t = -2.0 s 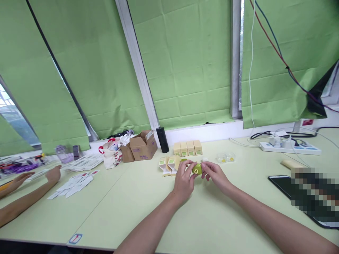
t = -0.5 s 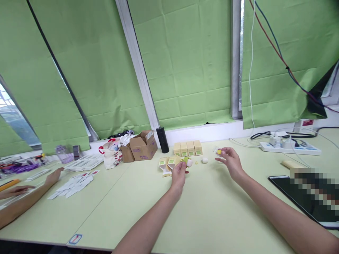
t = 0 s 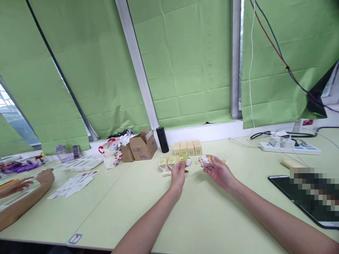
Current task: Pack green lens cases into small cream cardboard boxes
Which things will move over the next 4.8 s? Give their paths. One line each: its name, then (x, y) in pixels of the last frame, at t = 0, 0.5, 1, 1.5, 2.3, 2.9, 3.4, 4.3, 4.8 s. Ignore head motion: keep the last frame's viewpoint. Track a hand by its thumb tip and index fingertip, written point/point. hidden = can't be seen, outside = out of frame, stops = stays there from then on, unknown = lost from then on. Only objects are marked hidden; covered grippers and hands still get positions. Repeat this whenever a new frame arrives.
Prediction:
green lens case: (186, 161) (187, 161) (192, 163) (193, 164) (194, 166) (194, 167) (194, 167) (196, 165) (200, 162)
clear plastic case cover with yellow mark: (204, 162) (200, 166) (197, 170) (197, 170) (197, 171) (196, 172) (197, 171) (200, 165) (202, 166)
left hand: (184, 160)/(188, 163) (186, 160)/(189, 163) (190, 163)/(192, 164) (192, 165)/(193, 163) (195, 167)/(195, 163) (195, 167)/(195, 163) (194, 167)/(192, 160) (195, 169)/(192, 161) (195, 170)/(193, 164)
right hand: (210, 157)/(207, 157) (204, 162)/(204, 159) (202, 166)/(201, 163) (203, 169)/(201, 163) (200, 173)/(199, 163) (198, 174)/(198, 163) (199, 172)/(199, 162) (203, 165)/(200, 160) (205, 165)/(202, 160)

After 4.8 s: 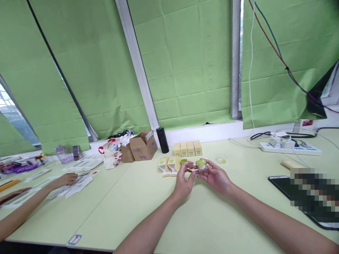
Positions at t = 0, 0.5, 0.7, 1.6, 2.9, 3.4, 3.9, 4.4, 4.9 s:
green lens case: (200, 163) (199, 164) (197, 166) (193, 169) (197, 176) stops
clear plastic case cover with yellow mark: (202, 167) (200, 168) (200, 170) (194, 174) (197, 181) stops
small cream cardboard box: (163, 166) (163, 166) (163, 166) (163, 166) (164, 166) (163, 166) (163, 152) (196, 159) (202, 163)
left hand: (195, 170)/(193, 164) (196, 170)/(192, 162) (197, 171)/(192, 160) (194, 176)/(194, 164) (161, 160)/(156, 159) (158, 164)/(158, 168) (156, 154)/(158, 157) (188, 165)/(189, 166) (191, 170)/(187, 157)
right hand: (205, 165)/(202, 160) (204, 165)/(203, 159) (202, 167)/(203, 159) (207, 167)/(207, 157) (207, 167)/(206, 159) (207, 167)/(206, 159) (206, 167)/(204, 159) (197, 170)/(198, 161) (202, 172)/(200, 162)

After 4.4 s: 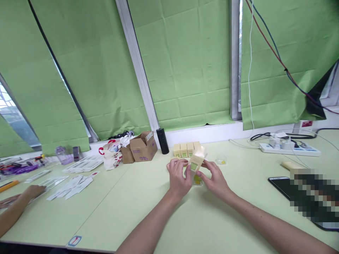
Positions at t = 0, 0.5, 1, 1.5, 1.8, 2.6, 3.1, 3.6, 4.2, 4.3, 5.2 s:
small cream cardboard box: (197, 160) (202, 164) (200, 174) (195, 171) (191, 159) (195, 162) (197, 167) (196, 168) (196, 168) (196, 169) (200, 167)
left hand: (188, 166)/(190, 167) (192, 171)/(187, 158) (190, 173)/(192, 165) (197, 178)/(191, 163) (191, 170)/(186, 159) (189, 166)/(185, 160) (195, 173)/(194, 163) (194, 170)/(193, 164) (195, 170)/(193, 165) (195, 171)/(193, 165) (203, 186)/(196, 160)
right hand: (197, 171)/(198, 162) (202, 173)/(200, 163) (207, 172)/(204, 160) (208, 168)/(208, 156) (208, 169)/(207, 157) (206, 173)/(197, 165) (204, 171)/(199, 162) (203, 172)/(199, 163) (203, 171)/(199, 163) (203, 170)/(199, 163) (205, 165)/(201, 159)

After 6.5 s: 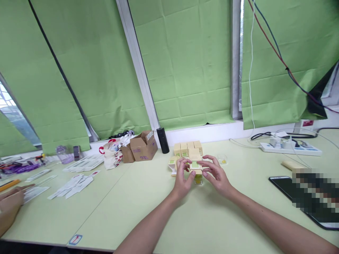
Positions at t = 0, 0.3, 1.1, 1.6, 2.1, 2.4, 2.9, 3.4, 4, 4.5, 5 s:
green lens case: (198, 177) (198, 177) (198, 177) (198, 177) (198, 177) (198, 177) (198, 177) (198, 177) (197, 176) (205, 170) (206, 170)
clear plastic case cover with yellow mark: (198, 181) (198, 181) (198, 181) (198, 181) (198, 181) (198, 181) (198, 181) (198, 181) (197, 181) (205, 175) (206, 175)
small cream cardboard box: (195, 164) (195, 164) (195, 162) (195, 162) (195, 162) (195, 162) (193, 155) (187, 161) (185, 162) (195, 176) (197, 176)
left hand: (194, 171)/(192, 164) (195, 171)/(192, 165) (197, 172)/(192, 165) (197, 171)/(192, 165) (196, 170)/(192, 166) (195, 170)/(192, 166) (194, 170)/(190, 161) (192, 167)/(183, 159) (186, 166)/(181, 160) (194, 182)/(193, 169) (189, 165)/(190, 166)
right hand: (203, 171)/(198, 164) (202, 173)/(198, 164) (201, 171)/(198, 164) (201, 170)/(197, 164) (200, 170)/(197, 165) (201, 170)/(197, 165) (199, 175)/(194, 165) (199, 179)/(194, 163) (200, 180)/(196, 172) (208, 175)/(206, 169) (208, 175)/(205, 169)

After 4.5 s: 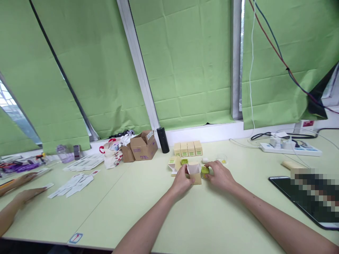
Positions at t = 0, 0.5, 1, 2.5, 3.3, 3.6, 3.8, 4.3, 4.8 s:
green lens case: (205, 169) (205, 170) (206, 170) (200, 161) (200, 169) (199, 171) (199, 171) (198, 174) (199, 176)
clear plastic case cover with yellow mark: (205, 175) (205, 175) (206, 175) (200, 166) (199, 174) (199, 176) (199, 176) (198, 178) hidden
small cream cardboard box: (195, 176) (196, 176) (197, 175) (200, 180) stops
left hand: (194, 181)/(193, 168) (189, 165)/(189, 166) (188, 174)/(188, 162) (191, 177)/(193, 163) stops
right hand: (208, 175)/(206, 169) (208, 175)/(205, 168) (208, 175)/(205, 169) (204, 166)/(200, 158) (205, 174)/(198, 167) (206, 176)/(200, 171) (205, 177)/(200, 172) (200, 170)/(199, 174) (198, 171)/(199, 177)

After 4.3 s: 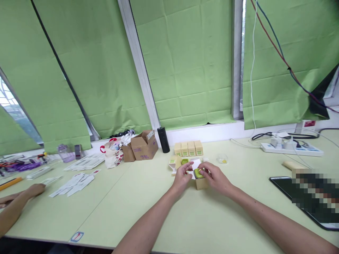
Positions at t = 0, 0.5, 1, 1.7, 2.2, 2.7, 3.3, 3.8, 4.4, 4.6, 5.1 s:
left hand: (192, 177)/(194, 163) (192, 177)/(194, 163) (192, 176)/(194, 163) (192, 175)/(194, 163) (197, 172)/(194, 164) (199, 172)/(194, 165) (200, 173)/(193, 165) (200, 173)/(194, 165) (200, 173)/(194, 165) (199, 173)/(195, 167) (199, 173)/(196, 171)
right hand: (201, 170)/(199, 173) (198, 171)/(199, 176) (201, 171)/(199, 177) (210, 167)/(205, 163) (208, 169)/(206, 163) (208, 170)/(206, 163) (203, 170)/(204, 164) (201, 171)/(202, 166) (200, 171)/(202, 166) (200, 171)/(201, 166) (204, 166)/(202, 164)

